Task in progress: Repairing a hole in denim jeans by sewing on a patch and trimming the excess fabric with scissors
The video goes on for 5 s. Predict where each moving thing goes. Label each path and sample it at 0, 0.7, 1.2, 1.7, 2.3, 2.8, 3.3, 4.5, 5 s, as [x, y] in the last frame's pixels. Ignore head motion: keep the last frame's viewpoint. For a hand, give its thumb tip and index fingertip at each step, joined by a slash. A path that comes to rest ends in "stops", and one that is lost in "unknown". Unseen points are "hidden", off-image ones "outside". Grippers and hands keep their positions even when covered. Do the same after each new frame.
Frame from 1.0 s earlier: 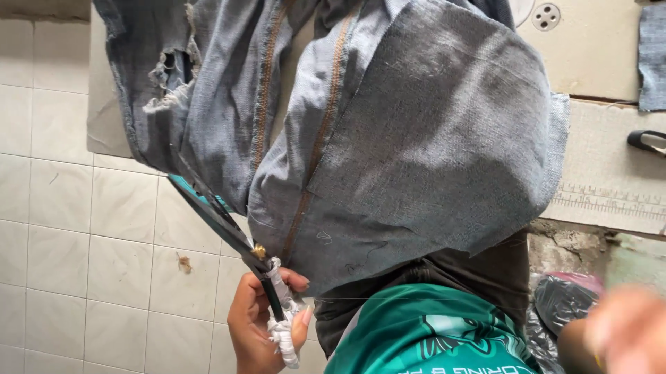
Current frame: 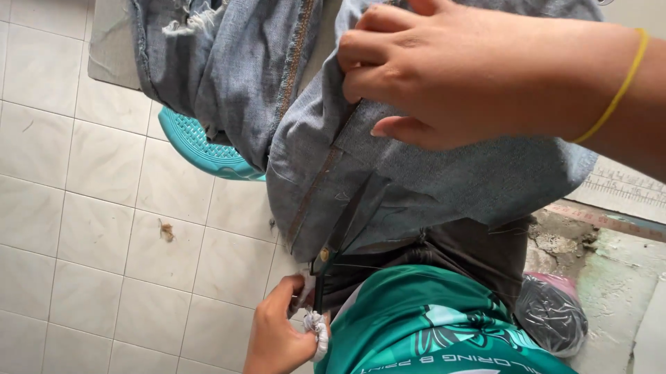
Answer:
black tailor's scissors with cloth-wrapped handles: [325, 255] [324, 260] [311, 257] [347, 253] [346, 250] [347, 262] [349, 260] [346, 254] [349, 252]
denim patch piece: [463, 166] [471, 162] [477, 172] [479, 172] [491, 189] [508, 158] [471, 169] [473, 167] [472, 156]
left hand: [324, 318]/[311, 289] [325, 320]/[306, 287] [316, 322]/[296, 281] [334, 324]/[321, 279] [306, 336]/[311, 279] [302, 344]/[305, 290] [333, 336]/[324, 291] [308, 340]/[321, 292] [320, 333]/[328, 295]
right hand: [390, 135]/[370, 98] [390, 132]/[380, 131] [409, 161]/[370, 141] [389, 160]/[368, 158] [422, 162]/[408, 174] [490, 170]/[472, 177] [384, 168]/[358, 154] [382, 163]/[361, 163] [370, 157]/[347, 155]

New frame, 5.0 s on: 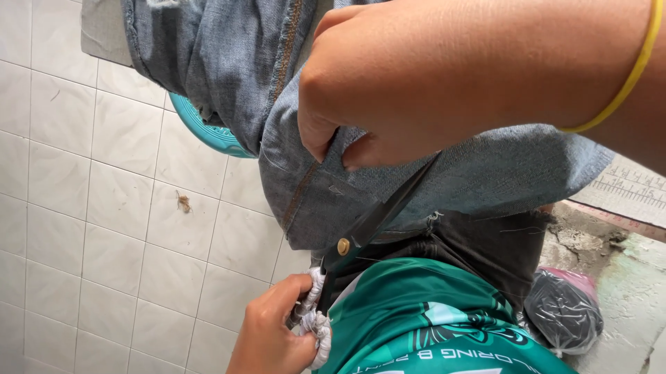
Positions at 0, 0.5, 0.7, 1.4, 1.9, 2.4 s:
black tailor's scissors with cloth-wrapped handles: [343, 246] [381, 238] [394, 231] [412, 219] [410, 221] [408, 212]
denim patch piece: [479, 156] [483, 124] [484, 107] [498, 101] [485, 106] [491, 104]
left hand: [308, 326]/[318, 289] [366, 324]/[358, 277] [387, 320]/[368, 268] [425, 304]/[402, 265] [414, 301]/[405, 273] [410, 302]/[393, 263]
right hand: [359, 157]/[335, 152] [369, 127]/[351, 108] [360, 113]/[346, 97] [368, 95]/[346, 73] [361, 102]/[334, 75] [356, 102]/[335, 77]

